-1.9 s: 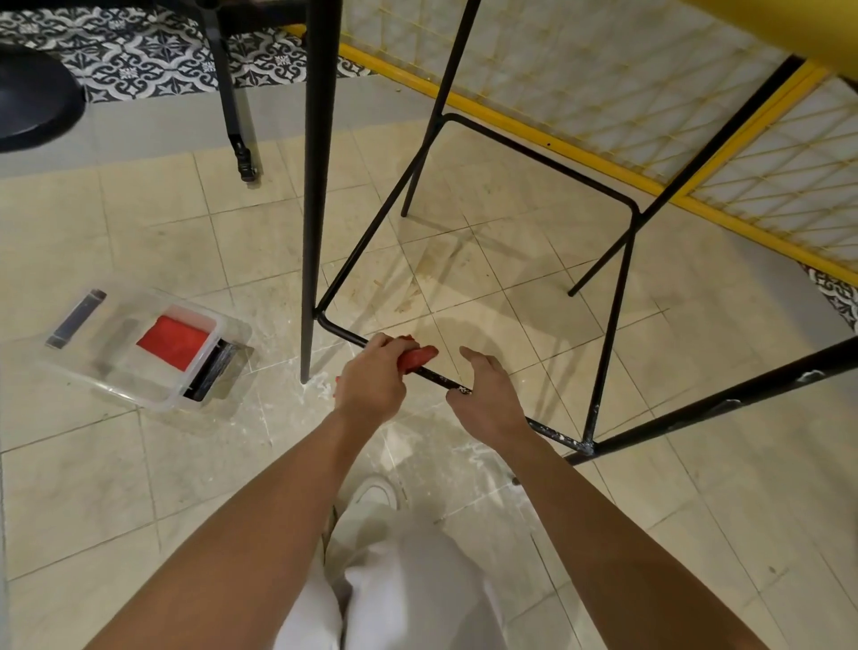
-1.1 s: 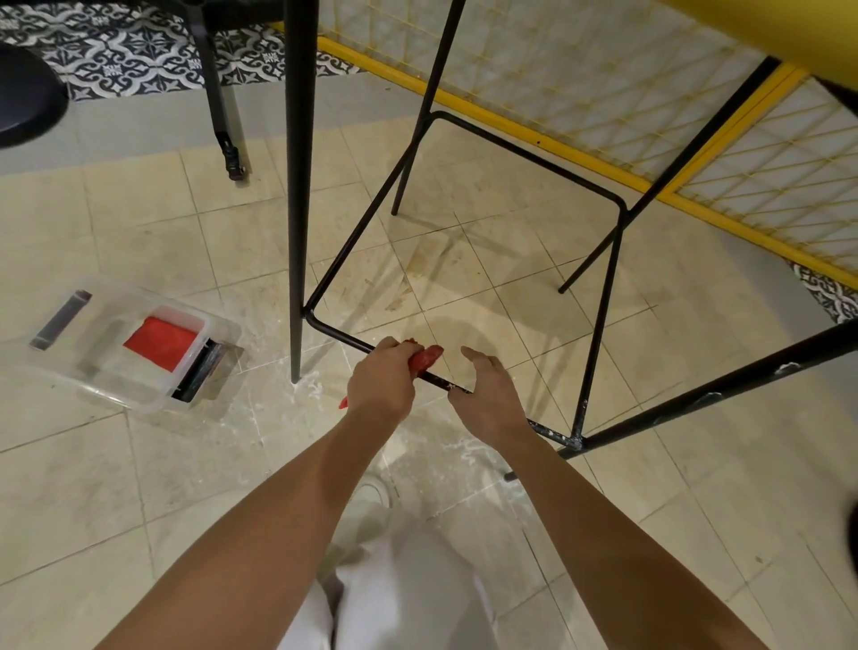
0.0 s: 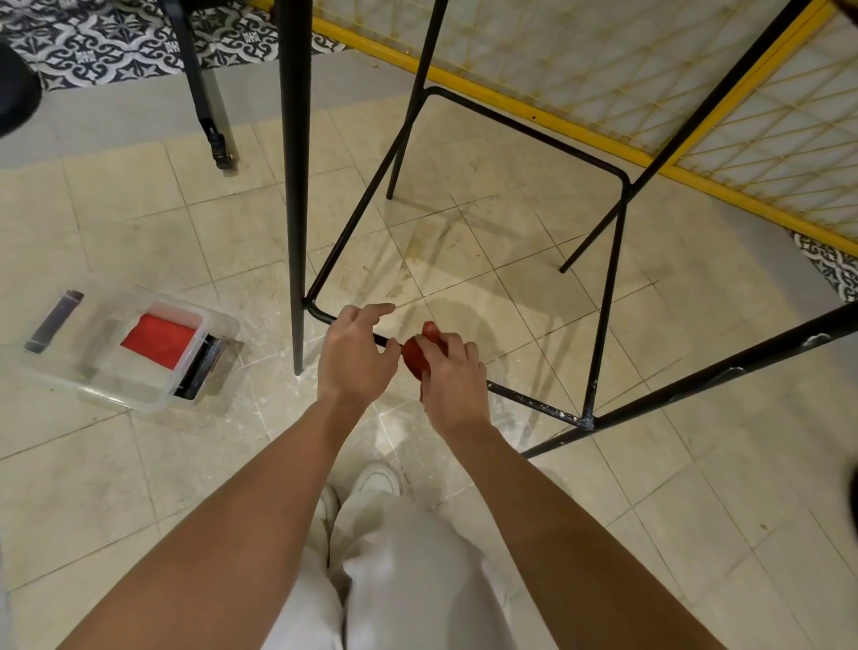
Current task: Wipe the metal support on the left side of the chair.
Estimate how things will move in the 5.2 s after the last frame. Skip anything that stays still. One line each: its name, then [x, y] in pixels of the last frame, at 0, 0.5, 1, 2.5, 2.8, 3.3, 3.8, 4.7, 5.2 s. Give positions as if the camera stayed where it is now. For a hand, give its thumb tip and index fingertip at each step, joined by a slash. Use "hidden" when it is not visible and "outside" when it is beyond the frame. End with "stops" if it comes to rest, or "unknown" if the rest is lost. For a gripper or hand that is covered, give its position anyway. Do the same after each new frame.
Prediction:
red cleaning cloth: [421, 352] [426, 348] [451, 363] [489, 384] [517, 392] [511, 392] [552, 409] [563, 414] [552, 405]
left hand: [391, 335]/[390, 301] [401, 341]/[404, 312] [412, 347]/[415, 317] [458, 364]/[462, 333] [478, 367]/[483, 337] [487, 388]/[492, 350] [504, 385]/[508, 344] [543, 400]/[546, 359] [540, 399]/[545, 360]
right hand: [429, 369]/[420, 329] [434, 365]/[428, 325] [458, 380]/[450, 348] [496, 394]/[486, 364] [519, 422]/[514, 386] [514, 411]/[506, 376] [554, 423]/[558, 387] [560, 441]/[563, 402] [552, 431]/[550, 398]

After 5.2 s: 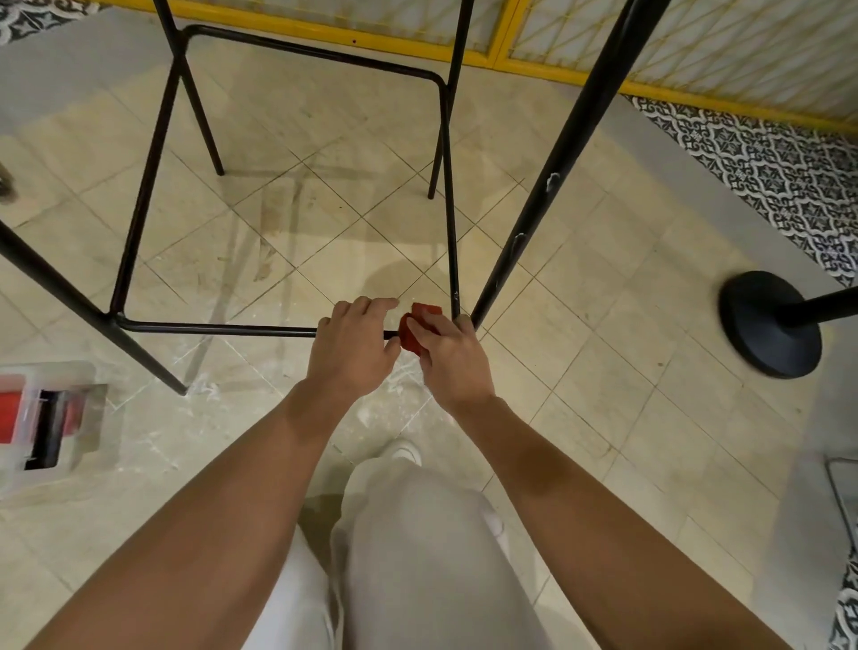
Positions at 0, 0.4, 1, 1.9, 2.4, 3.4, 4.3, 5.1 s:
red cleaning cloth: [418, 330] [409, 341] [397, 327] [456, 279] [441, 320] [445, 328] [444, 345] [410, 329]
left hand: [397, 329]/[393, 289] [408, 343]/[395, 317] [405, 333]/[379, 304] [458, 276]/[452, 256] [441, 318]/[442, 301] [437, 332]/[446, 307] [436, 355]/[455, 341] [399, 339]/[398, 308]
right hand: [427, 354]/[414, 324] [418, 350]/[406, 310] [404, 362]/[411, 281] [471, 344]/[492, 302] [456, 349]/[481, 302] [481, 364]/[498, 307] [485, 359]/[495, 310] [469, 363]/[479, 311]

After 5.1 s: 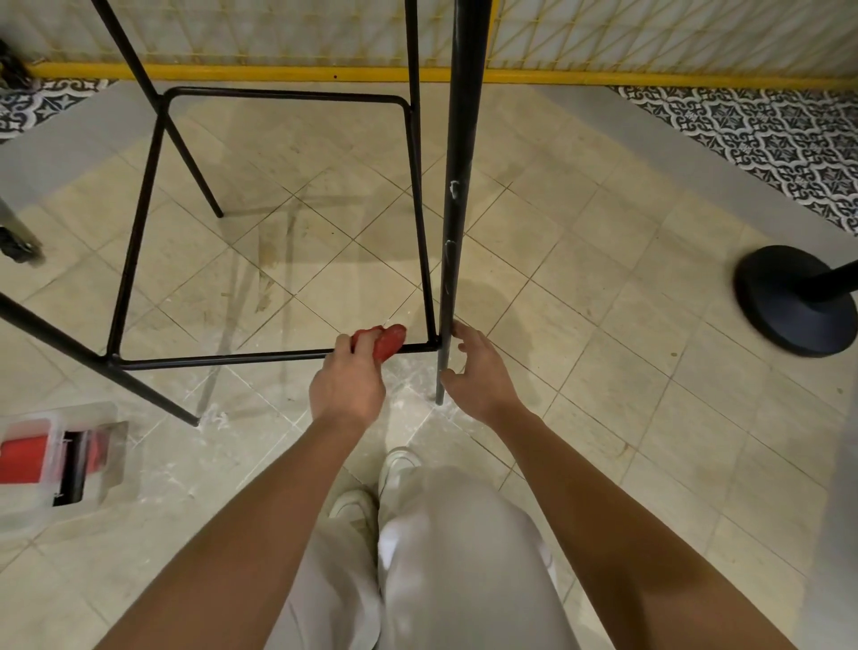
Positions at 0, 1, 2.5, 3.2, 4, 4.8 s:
red cleaning cloth: [383, 343] [377, 344] [380, 346] [368, 345] [411, 343] [422, 342]
left hand: [372, 354]/[371, 324] [376, 351]/[365, 338] [377, 349]/[372, 331] [368, 353]/[363, 334] [410, 346]/[415, 326] [428, 338]/[430, 326]

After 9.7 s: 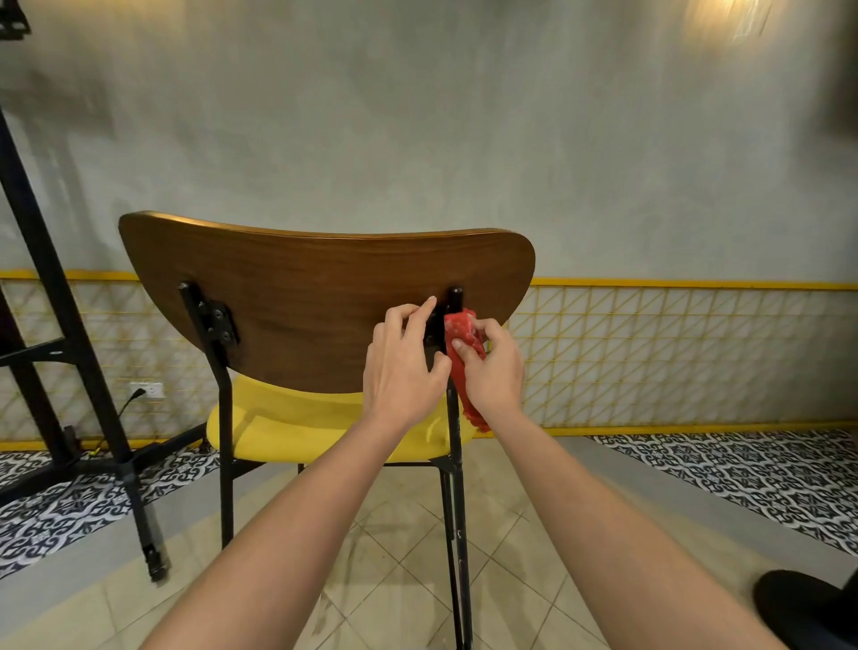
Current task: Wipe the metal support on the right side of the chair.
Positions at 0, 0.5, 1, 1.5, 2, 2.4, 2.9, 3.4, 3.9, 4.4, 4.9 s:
red cleaning cloth: [464, 357] [463, 352] [466, 344] [452, 335] [452, 325] [449, 348] [445, 323] [441, 345] [455, 337] [483, 326] [469, 391]
left hand: [442, 345]/[427, 293] [443, 354]/[427, 299] [438, 358]/[426, 301] [437, 368]/[424, 307] [434, 368]/[424, 307] [434, 364]/[422, 304] [424, 362]/[415, 306] [422, 378]/[414, 322] [435, 376]/[419, 322] stops
right hand: [459, 336]/[464, 327] [455, 334]/[461, 325] [456, 328]/[471, 313] [452, 348]/[450, 327] [456, 341]/[448, 316] [456, 364]/[448, 342] [456, 346]/[447, 319] [454, 360]/[438, 344] [470, 349]/[454, 329] [488, 332]/[482, 312] [463, 360]/[460, 352]

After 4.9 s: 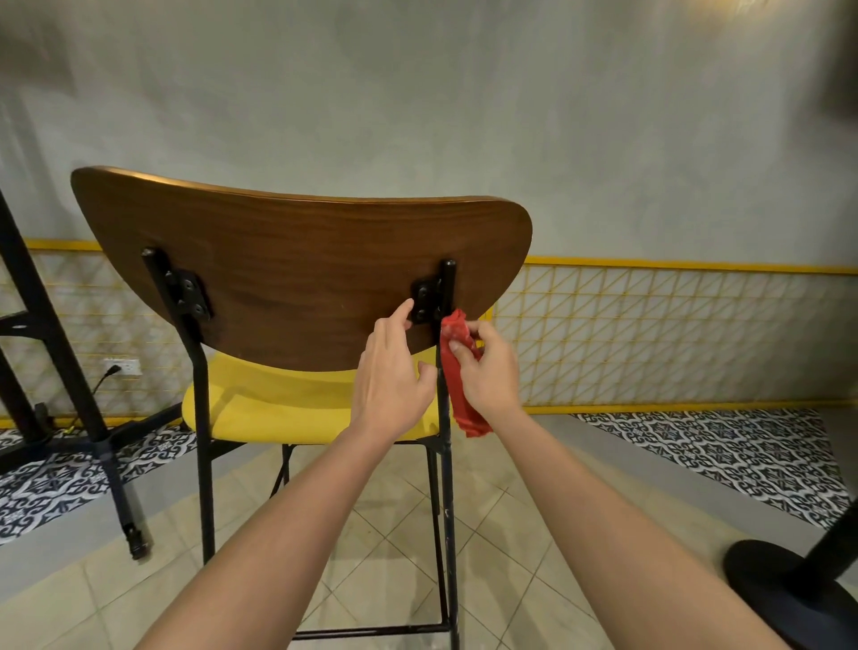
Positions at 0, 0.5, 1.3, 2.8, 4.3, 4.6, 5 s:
red cleaning cloth: [460, 370] [451, 371] [463, 395] [433, 378] [454, 393] [461, 423] [456, 416]
left hand: [424, 359]/[408, 297] [428, 377]/[407, 333] [425, 385]/[416, 350] [427, 430]/[393, 381] [420, 408]/[400, 370] [424, 411]/[404, 373] [430, 419]/[410, 378]
right hand: [454, 337]/[451, 329] [449, 340]/[451, 331] [451, 366]/[452, 359] [449, 388]/[430, 368] [453, 364]/[448, 360] [458, 392]/[453, 383] [453, 384]/[450, 377]

